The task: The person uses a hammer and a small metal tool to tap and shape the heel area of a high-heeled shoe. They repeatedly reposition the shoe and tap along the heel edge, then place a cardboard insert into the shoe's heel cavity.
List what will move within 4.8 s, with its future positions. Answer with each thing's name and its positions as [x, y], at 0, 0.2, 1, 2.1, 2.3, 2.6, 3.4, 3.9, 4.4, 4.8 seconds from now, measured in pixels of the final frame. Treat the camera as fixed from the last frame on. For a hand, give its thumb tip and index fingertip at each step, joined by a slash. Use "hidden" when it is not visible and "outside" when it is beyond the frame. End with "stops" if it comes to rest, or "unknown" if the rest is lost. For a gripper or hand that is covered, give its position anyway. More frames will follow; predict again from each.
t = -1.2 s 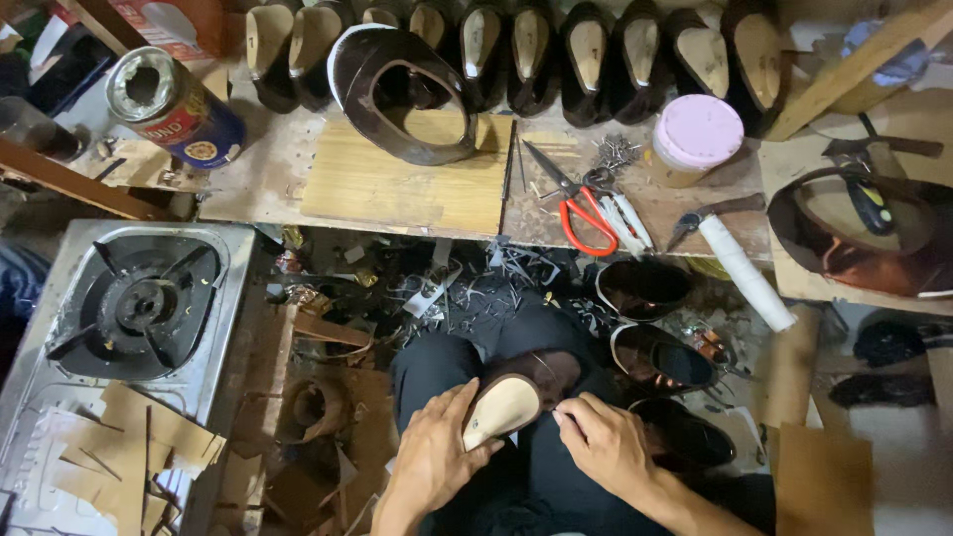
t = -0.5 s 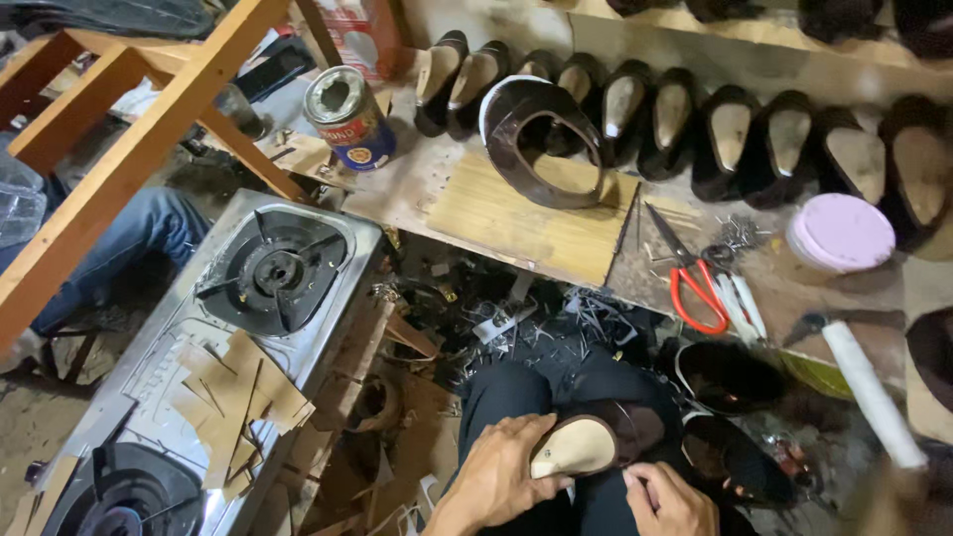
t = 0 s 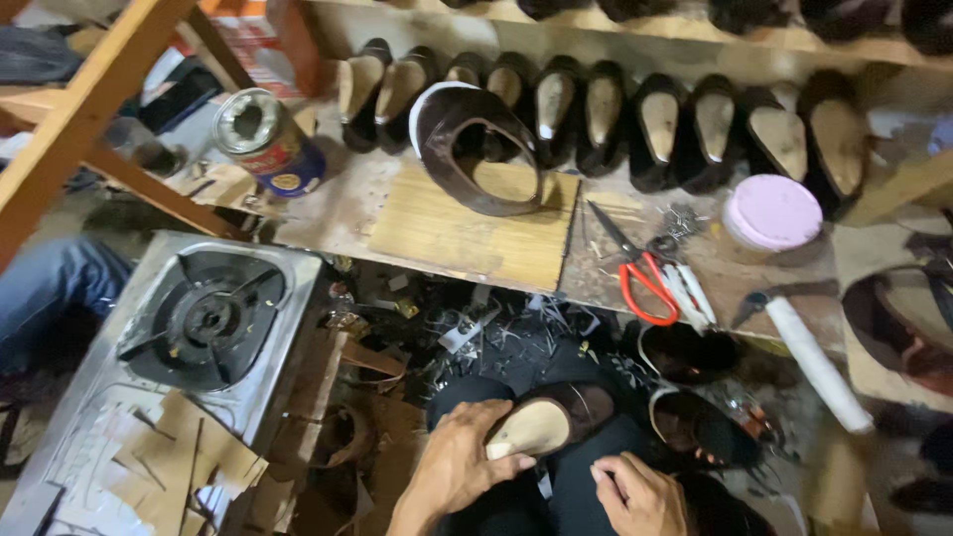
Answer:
dark brown shoe on a last: [548, 423] [546, 423] [520, 382] [520, 382] [520, 382] [520, 382] [546, 406] [539, 398] stops
tan cardboard strip: hidden hidden hidden outside [391, 439] [561, 414] [563, 387] [535, 403] stops
hammer with white handle: [809, 354] [809, 354] [809, 354] [809, 354] [809, 354] [809, 354] [809, 354] [809, 354] [809, 354] [780, 314]
left hand: [527, 465]/[505, 402] [518, 466]/[499, 403] [214, 447]/[197, 450] outside [337, 490]/[332, 478] [463, 435]/[440, 408] [477, 389]/[482, 377] [471, 390]/[478, 377] [496, 413]/[484, 386] [496, 415]/[483, 387]
right hand: [599, 471]/[601, 466] [594, 474]/[595, 467] [595, 430]/[601, 421] [583, 388]/[590, 383] [579, 403]/[578, 374] [629, 401]/[622, 386] [628, 383]/[621, 369] [600, 393]/[595, 382] [607, 397]/[602, 384] [779, 321]/[809, 296]

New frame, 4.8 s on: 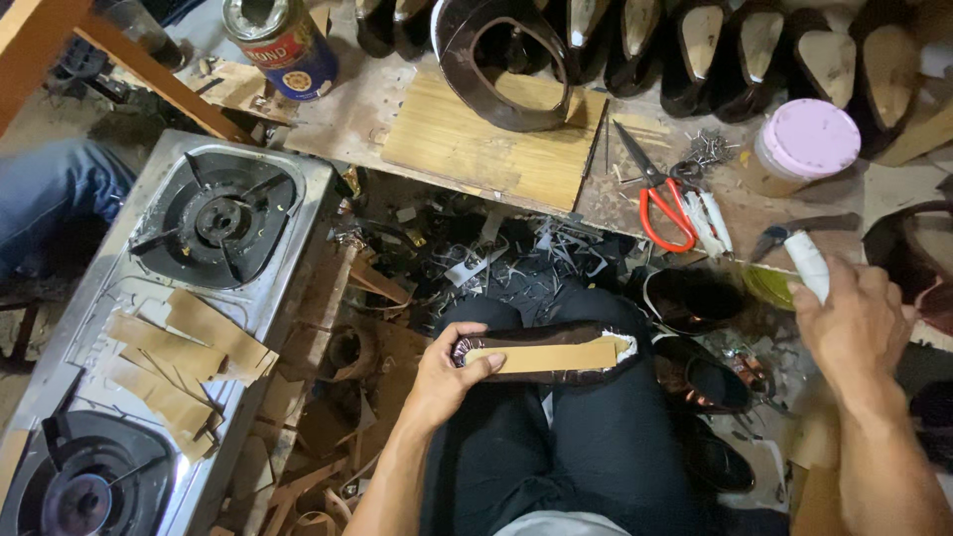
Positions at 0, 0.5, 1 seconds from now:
hammer with white handle: [812, 272] [623, 411] [676, 398]
right hand: [798, 288]/[834, 264] [606, 407]/[609, 381] [664, 412]/[673, 384]

